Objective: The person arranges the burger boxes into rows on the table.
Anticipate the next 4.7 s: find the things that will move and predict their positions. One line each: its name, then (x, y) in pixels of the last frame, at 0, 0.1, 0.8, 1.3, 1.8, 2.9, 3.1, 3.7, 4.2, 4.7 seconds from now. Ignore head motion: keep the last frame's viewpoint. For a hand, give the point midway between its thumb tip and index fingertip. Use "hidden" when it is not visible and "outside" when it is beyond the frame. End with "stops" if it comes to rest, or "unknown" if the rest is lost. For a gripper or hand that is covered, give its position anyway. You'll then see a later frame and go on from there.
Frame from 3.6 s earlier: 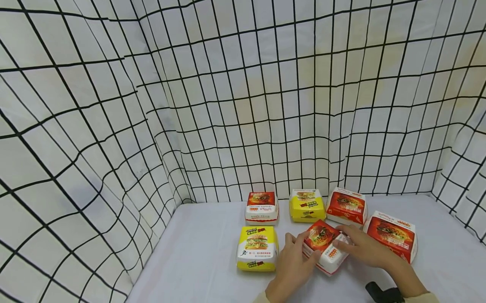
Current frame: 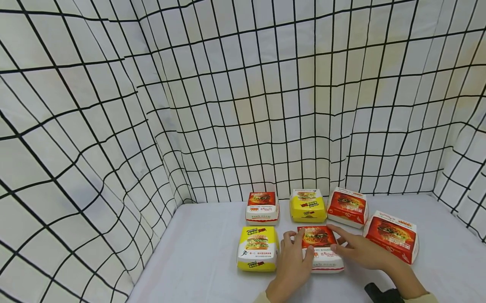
left hand: (300, 236) (300, 236) (299, 232) (290, 218) (286, 191) (289, 200) (289, 203) stops
right hand: (319, 236) (319, 236) (323, 232) (325, 226) (315, 196) (303, 191) (303, 192) (303, 193) (304, 194) (304, 197)

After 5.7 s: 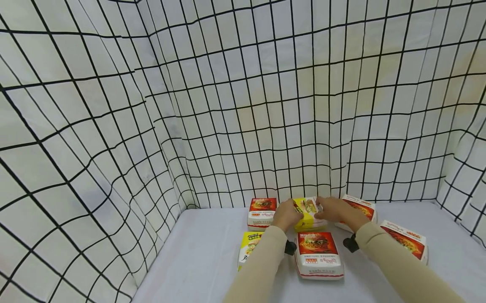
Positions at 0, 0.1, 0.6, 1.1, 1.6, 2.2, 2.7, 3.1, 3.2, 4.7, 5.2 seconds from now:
right hand: (306, 211) (306, 212) (306, 203) (301, 201) (302, 206) (304, 209) (306, 211) stops

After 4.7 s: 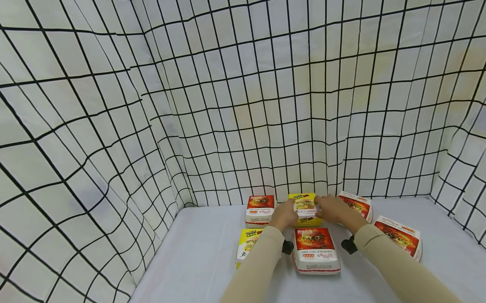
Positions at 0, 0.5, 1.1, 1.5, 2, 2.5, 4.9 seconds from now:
red and white burger box: (396, 239) (396, 239) (396, 239) (396, 239) (396, 239) (396, 239) (394, 249)
left hand: (285, 206) (284, 206) (284, 204) (293, 201) (327, 215) (357, 236) unknown
right hand: (305, 211) (305, 211) (305, 208) (312, 204) (357, 205) (384, 216) (395, 235)

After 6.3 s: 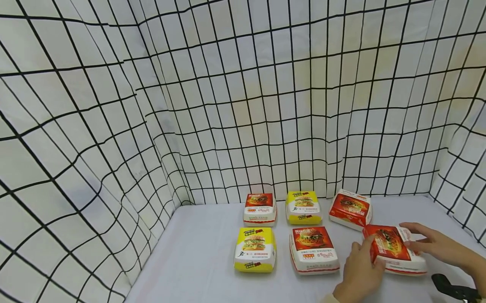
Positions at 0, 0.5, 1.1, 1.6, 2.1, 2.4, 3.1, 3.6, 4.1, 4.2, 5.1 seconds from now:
left hand: (370, 246) (371, 247) (369, 246) (372, 246) (369, 243) (365, 240) (364, 239) (363, 239) (364, 239) (363, 239) (363, 235)

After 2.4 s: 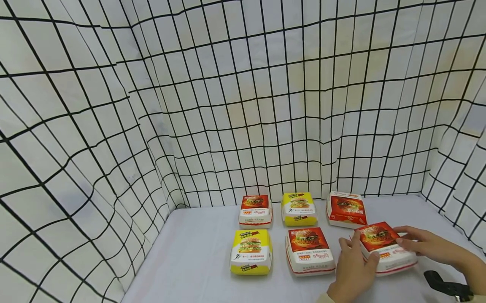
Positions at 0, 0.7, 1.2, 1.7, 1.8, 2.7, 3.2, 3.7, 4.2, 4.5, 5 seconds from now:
left hand: (360, 240) (358, 239) (358, 239) (358, 239) (358, 239) (358, 235) (350, 221) (339, 216) (328, 198) (328, 199) (330, 210)
right hand: (382, 233) (380, 234) (380, 234) (380, 235) (380, 235) (384, 233) (387, 221) (389, 215) (382, 203) (356, 194) (347, 193)

